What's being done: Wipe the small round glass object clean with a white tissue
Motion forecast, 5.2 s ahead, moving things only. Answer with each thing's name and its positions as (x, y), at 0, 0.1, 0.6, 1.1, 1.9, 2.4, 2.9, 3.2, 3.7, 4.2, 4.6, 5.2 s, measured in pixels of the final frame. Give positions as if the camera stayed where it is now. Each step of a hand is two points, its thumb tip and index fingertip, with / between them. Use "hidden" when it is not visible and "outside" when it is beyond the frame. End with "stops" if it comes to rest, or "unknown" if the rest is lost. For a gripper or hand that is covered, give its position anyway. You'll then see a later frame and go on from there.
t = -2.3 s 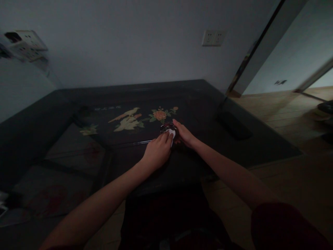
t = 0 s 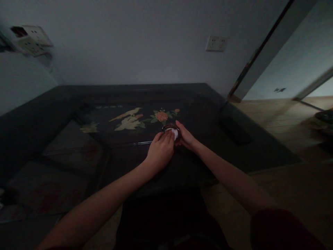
white tissue: (174, 133) (174, 134) (174, 133) (174, 134) (172, 136) (174, 133) (176, 135) (172, 132) (174, 132) (173, 140) (173, 131) (170, 137)
left hand: (172, 144)/(174, 134) (172, 144)/(174, 136) (172, 144)/(175, 135) (172, 144)/(176, 135) (172, 144)/(172, 140) (171, 145)/(177, 133) (169, 147)/(178, 135) (168, 145)/(173, 133) (169, 146)/(176, 133) (171, 147)/(173, 141) (174, 148)/(174, 132) (171, 145)/(170, 141)
right hand: (175, 121)/(166, 130) (174, 121)/(166, 131) (175, 121)/(166, 130) (175, 121)/(166, 130) (173, 123)/(165, 133) (174, 121)/(166, 131) (174, 121)/(166, 131) (173, 121)/(166, 132) (174, 122)/(166, 131) (172, 122)/(165, 133) (173, 121)/(167, 133) (171, 123)/(168, 137)

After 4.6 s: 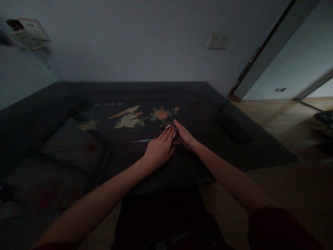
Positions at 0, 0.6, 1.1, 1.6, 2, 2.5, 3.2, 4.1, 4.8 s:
white tissue: (172, 129) (169, 135) (170, 128) (171, 136) (172, 132) (172, 128) (174, 137) (173, 135) (171, 130)
left hand: (174, 146)/(174, 131) (170, 143)/(169, 139) (174, 146)/(175, 131) (170, 143)/(172, 139) (169, 142)/(172, 133) (172, 144)/(176, 132) (174, 143)/(177, 136) (173, 142)/(174, 140) (172, 143)/(177, 132)

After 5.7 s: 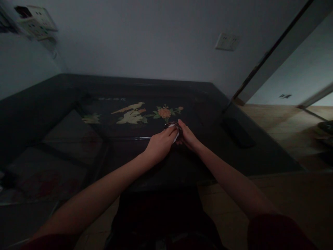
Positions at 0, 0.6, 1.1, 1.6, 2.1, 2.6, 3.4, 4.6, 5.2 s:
left hand: (172, 138)/(178, 131) (173, 142)/(179, 136) (172, 140)/(175, 138) (174, 140)/(179, 131) (175, 143)/(177, 139) (172, 141)/(179, 130) (174, 141)/(179, 133) (175, 143)/(177, 140) (173, 144)/(174, 136)

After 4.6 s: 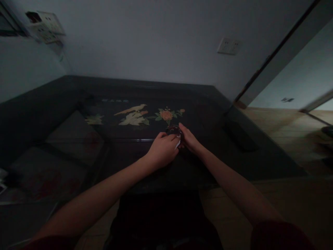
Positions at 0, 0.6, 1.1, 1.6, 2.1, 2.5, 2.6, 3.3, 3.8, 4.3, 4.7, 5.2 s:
small round glass dish: (174, 134) (175, 133) (174, 134) (175, 134) (175, 133) (175, 133) (176, 133) (176, 133) (176, 133) (181, 128) (188, 122) (189, 122)
white tissue: (178, 140) (175, 134) (175, 135) (176, 134) (176, 135) (176, 131) (176, 131) (176, 131) (175, 133) (174, 128) (169, 125) (177, 137)
left hand: (177, 146)/(179, 143) (175, 146)/(176, 138) (175, 146)/(175, 141) (174, 144)/(178, 133) (174, 145)/(178, 142) (174, 143)/(181, 134) (175, 144)/(182, 135) (175, 143)/(182, 136) (173, 143)/(180, 139) (164, 129)/(174, 127) (161, 125)/(166, 121) (177, 152)/(182, 145)
right hand: (178, 123)/(171, 135) (178, 122)/(172, 134) (178, 123)/(171, 133) (178, 123)/(171, 133) (179, 122)/(171, 133) (179, 122)/(171, 132) (180, 122)/(171, 132) (180, 121)/(171, 130) (181, 121)/(172, 131) (189, 117)/(177, 124) (198, 114)/(185, 119) (201, 114)/(184, 115)

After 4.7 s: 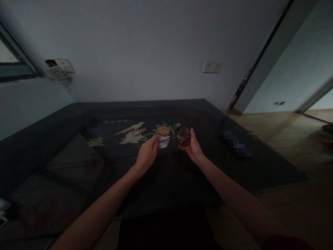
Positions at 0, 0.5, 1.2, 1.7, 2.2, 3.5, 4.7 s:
small round glass dish: (183, 136) (183, 136) (173, 144) (167, 143) (168, 146) (163, 142) (166, 147)
white tissue: (163, 142) (173, 151) (170, 162) (170, 162) (170, 162) (176, 139) (171, 144)
left hand: (157, 141)/(162, 137) (175, 166)/(180, 159) (174, 156)/(168, 134) (165, 143)/(164, 134) (170, 147)/(169, 139) (162, 141)/(162, 139) (170, 151)/(165, 140)
right hand: (191, 128)/(180, 133) (193, 127)/(178, 130) (181, 133)/(170, 139) (173, 140)/(167, 138) (175, 142)/(168, 137) (179, 136)/(176, 134) (173, 143)/(168, 135)

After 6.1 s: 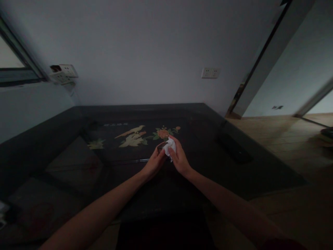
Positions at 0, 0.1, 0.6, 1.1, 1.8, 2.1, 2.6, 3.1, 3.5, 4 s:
small round glass dish: (165, 149) (165, 149) (167, 149) (168, 149) (167, 150) (166, 150) (166, 151) (167, 152) (166, 151) (171, 153)
white tissue: (170, 147) (170, 147) (172, 147) (173, 146) (174, 146) (171, 147) (172, 148) (172, 148) (171, 147) (173, 141)
left hand: (164, 148)/(166, 143) (165, 150)/(167, 143) (168, 152)/(169, 144) (170, 154)/(169, 144) (170, 153)/(167, 143) (166, 150)/(167, 145) (172, 156)/(168, 147) (172, 156)/(167, 147) (171, 154)/(166, 146) (176, 164)/(168, 144)
right hand: (169, 148)/(169, 137) (171, 146)/(169, 138) (173, 145)/(171, 138) (174, 143)/(169, 139) (177, 141)/(170, 140) (175, 143)/(170, 137) (172, 146)/(169, 141) (169, 148)/(168, 141) (171, 147)/(168, 140) (177, 138)/(171, 143)

